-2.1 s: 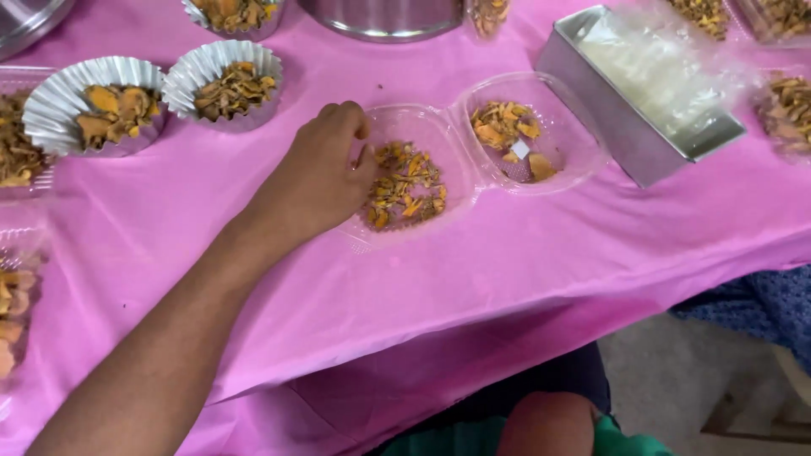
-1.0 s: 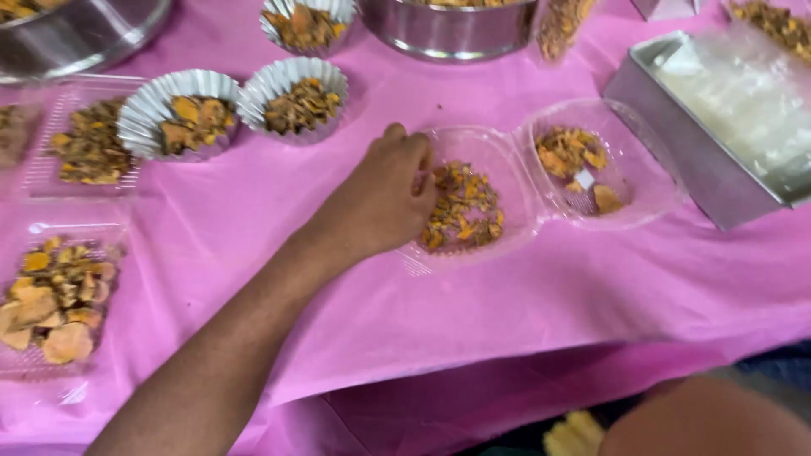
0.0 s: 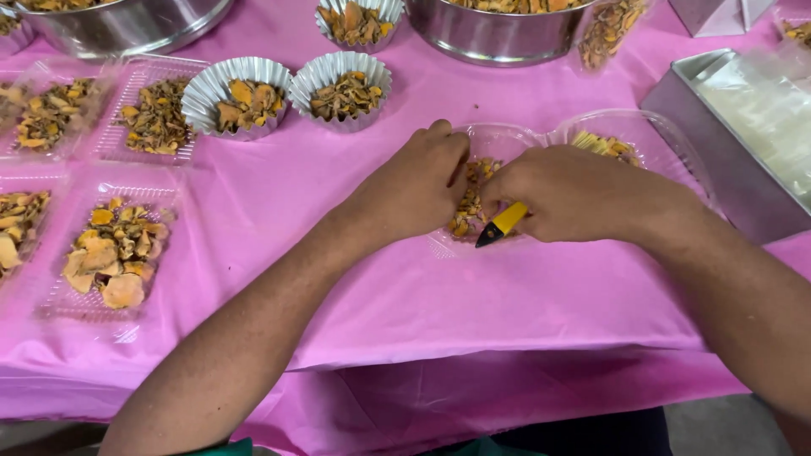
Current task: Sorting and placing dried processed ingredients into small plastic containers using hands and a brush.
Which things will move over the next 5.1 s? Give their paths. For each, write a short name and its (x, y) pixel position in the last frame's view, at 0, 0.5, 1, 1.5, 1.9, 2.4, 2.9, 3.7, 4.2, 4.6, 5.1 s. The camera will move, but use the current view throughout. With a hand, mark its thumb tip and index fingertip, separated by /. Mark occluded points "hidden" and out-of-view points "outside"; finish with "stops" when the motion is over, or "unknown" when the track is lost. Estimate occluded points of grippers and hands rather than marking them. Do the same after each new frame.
yellow-handled paintbrush: (522, 206) (556, 165) (599, 155) (640, 87) (632, 103) (597, 110) (552, 139) (594, 144) (563, 149) (681, 67) (693, 56)
orange dried turmeric sliver: hidden (493, 146) (480, 125) (481, 127) (475, 130) (470, 133) (487, 138) (468, 120) (492, 143) (599, 70) hidden
left hand: (456, 181)/(456, 179) (478, 151)/(481, 171) (470, 138)/(451, 157) (464, 137)/(448, 155) (463, 138)/(445, 154) (465, 136)/(447, 156) (478, 137)/(475, 164) (461, 129)/(432, 145) (483, 149)/(491, 160) (471, 163)/(478, 169) (439, 162)/(451, 170)
right hand: (522, 229)/(507, 224) (582, 169)/(536, 166) (545, 114)/(530, 119) (638, 47)/(585, 67) (599, 59)/(552, 79) (561, 74)/(526, 99) (495, 138)/(493, 131) (548, 112)/(534, 105) (500, 152)/(498, 149) (609, 55)/(615, 56) (652, 23)/(640, 55)

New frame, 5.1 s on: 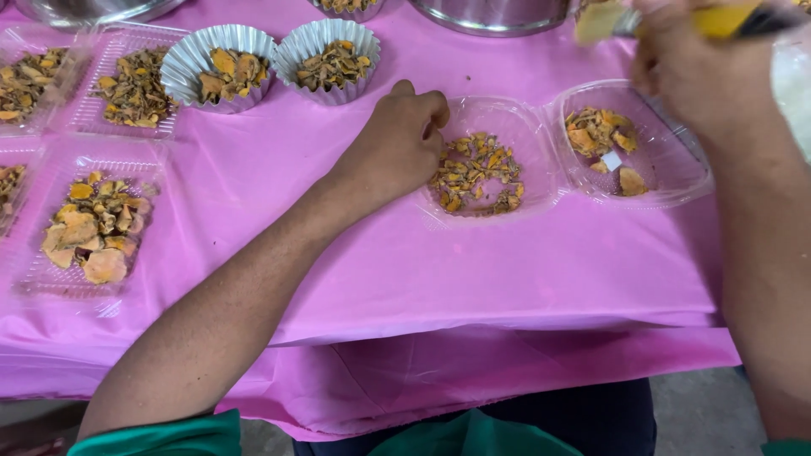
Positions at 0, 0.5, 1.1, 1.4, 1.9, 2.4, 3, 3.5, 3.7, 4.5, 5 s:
yellow-handled paintbrush: (691, 20) (522, 137) (545, 103) (536, 121) (634, 43) (589, 54) (638, 37) (620, 42) (604, 46) (548, 96) (506, 137)
small brown dried turmeric piece: hidden hidden (480, 136) (476, 132) (466, 113) (470, 105) (467, 107) (465, 106) (468, 108) (483, 104) hidden
left hand: (429, 136)/(441, 144) (428, 142)/(437, 151) (458, 143)/(462, 153) (463, 145)/(449, 149) (452, 137)/(445, 134) (452, 134)/(448, 131) (451, 127)/(437, 126) (450, 121)/(436, 127) (452, 124)/(443, 133) (475, 122)/(474, 135) (451, 130)/(458, 141)
right hand: outside/(637, 21) (498, 188)/(500, 185) (498, 128)/(496, 136) (498, 132)/(484, 116) (606, 63)/(607, 22) (546, 44)/(560, 60) (586, 22)/(599, 32) (588, 21)/(593, 42) (554, 38)/(562, 46) (495, 107)/(497, 99) (492, 160)/(463, 160)

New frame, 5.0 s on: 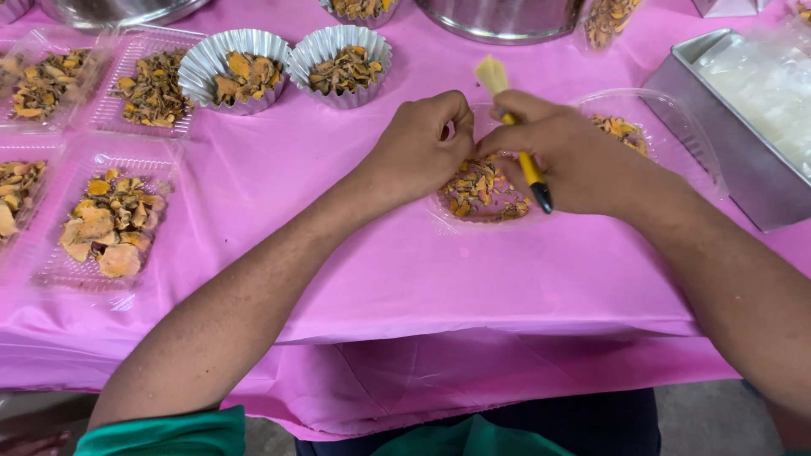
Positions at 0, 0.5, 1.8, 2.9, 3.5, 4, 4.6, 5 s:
yellow-handled paintbrush: (517, 139) (514, 140) (537, 109) (540, 121) (547, 105) (538, 111) (583, 120) (569, 116)
thin tan dried turmeric piece: hidden hidden (494, 141) (500, 130) (496, 119) (493, 120) (465, 98) (463, 92)
left hand: (462, 132)/(469, 143) (464, 136)/(468, 149) (480, 133)/(478, 159) (505, 124)/(482, 146) (486, 128)/(488, 139) (483, 129)/(466, 142) (460, 103)/(440, 118) (456, 103)/(431, 116)
right hand: (502, 162)/(474, 161) (490, 197)/(475, 170) (501, 147)/(501, 132) (499, 144)/(498, 136) (503, 116)/(506, 119) (502, 120)/(497, 123) (555, 76)/(549, 85) (546, 90)/(541, 88)

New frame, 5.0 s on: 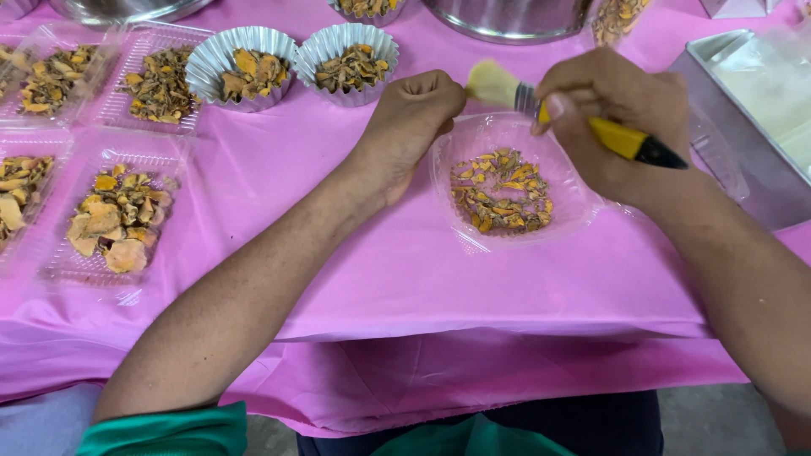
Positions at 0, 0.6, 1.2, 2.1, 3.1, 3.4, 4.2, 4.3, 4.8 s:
yellow-handled paintbrush: (577, 118) (614, 59) (624, 44) (642, 102) (501, 165) (523, 140) (576, 113) (574, 118) (544, 142)
thin tan dried turmeric piece: (469, 92) (487, 92) (566, 64) hidden hidden hidden hidden hidden hidden
left hand: (462, 104)/(437, 117) (474, 122)/(461, 123) (462, 130)/(468, 108) (438, 122)/(436, 126) (408, 115)/(406, 122) (411, 118)/(414, 120) (515, 121)/(504, 135) (513, 128)/(500, 145) (462, 152)/(449, 160)
right hand: (554, 91)/(548, 89) (580, 42)/(567, 49) (589, 59)/(584, 60) (616, 104)/(591, 101) (483, 214)/(479, 216) (499, 189)/(475, 176) (530, 148)/(521, 132) (526, 153)/(520, 140) (526, 178)/(484, 170)

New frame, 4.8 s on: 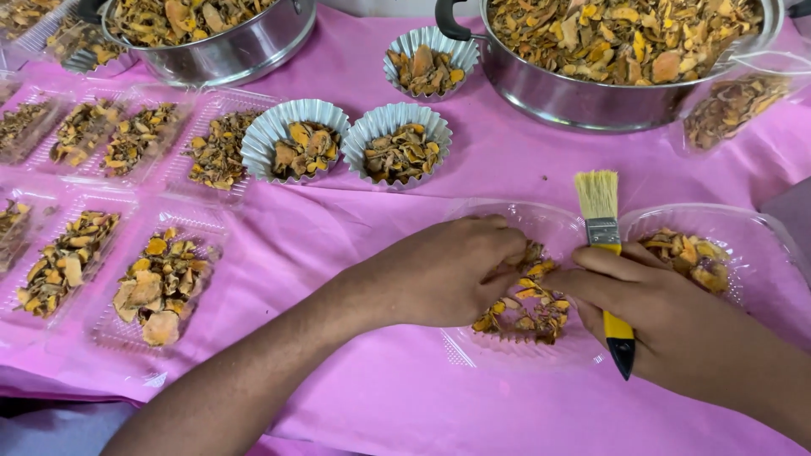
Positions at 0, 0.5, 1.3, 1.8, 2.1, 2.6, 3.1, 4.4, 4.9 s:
yellow-handled paintbrush: (610, 272) (605, 271) (648, 265) (659, 265) (690, 266) (648, 342) (697, 275) (670, 313) (715, 289)
yellow dried turmeric flake: hidden hidden (572, 273) (560, 250) (536, 221) (527, 218) (542, 233) (530, 233) (539, 237)
left hand: (509, 276)/(493, 286) (492, 300)/(482, 310) (559, 272)/(548, 291) (531, 277)/(528, 275) (515, 241)/(505, 250) (511, 242)/(494, 244) (515, 257)/(514, 260) (529, 242)/(510, 261) (532, 244)/(524, 258)
right hand: (583, 309)/(534, 289) (592, 309)/(533, 291) (578, 292)/(575, 277) (617, 264)/(594, 245) (711, 285)/(646, 235) (653, 329)/(606, 291) (672, 294)/(631, 259) (673, 313)/(643, 279) (690, 290)/(645, 260)

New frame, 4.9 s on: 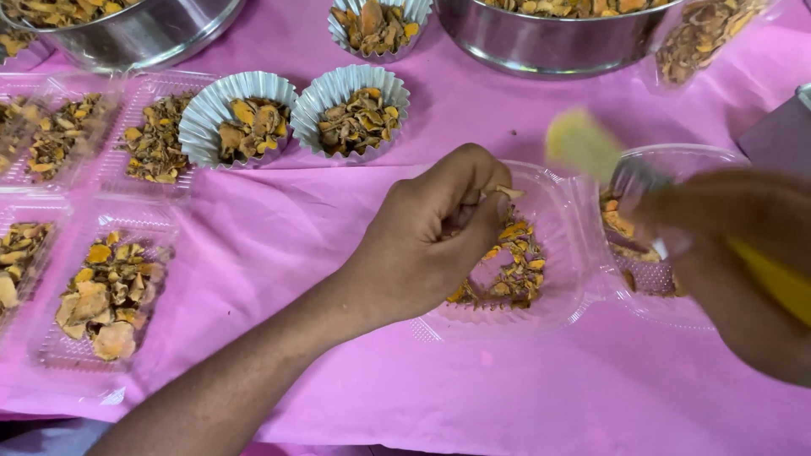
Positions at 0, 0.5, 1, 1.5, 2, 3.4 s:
yellow-handled paintbrush: (703, 228) (699, 186) (775, 109) (595, 216) (610, 198) (658, 265)
left hand: (503, 201)/(494, 218) (506, 217)/(515, 173) (451, 190)/(451, 197) (479, 241)/(487, 251) (492, 233)/(473, 249) (496, 207)/(501, 221)
right hand: (675, 233)/(626, 205) (650, 183)/(640, 188) (718, 125)/(688, 128) (585, 225)/(556, 222) (583, 220)/(565, 200) (656, 286)/(610, 237)

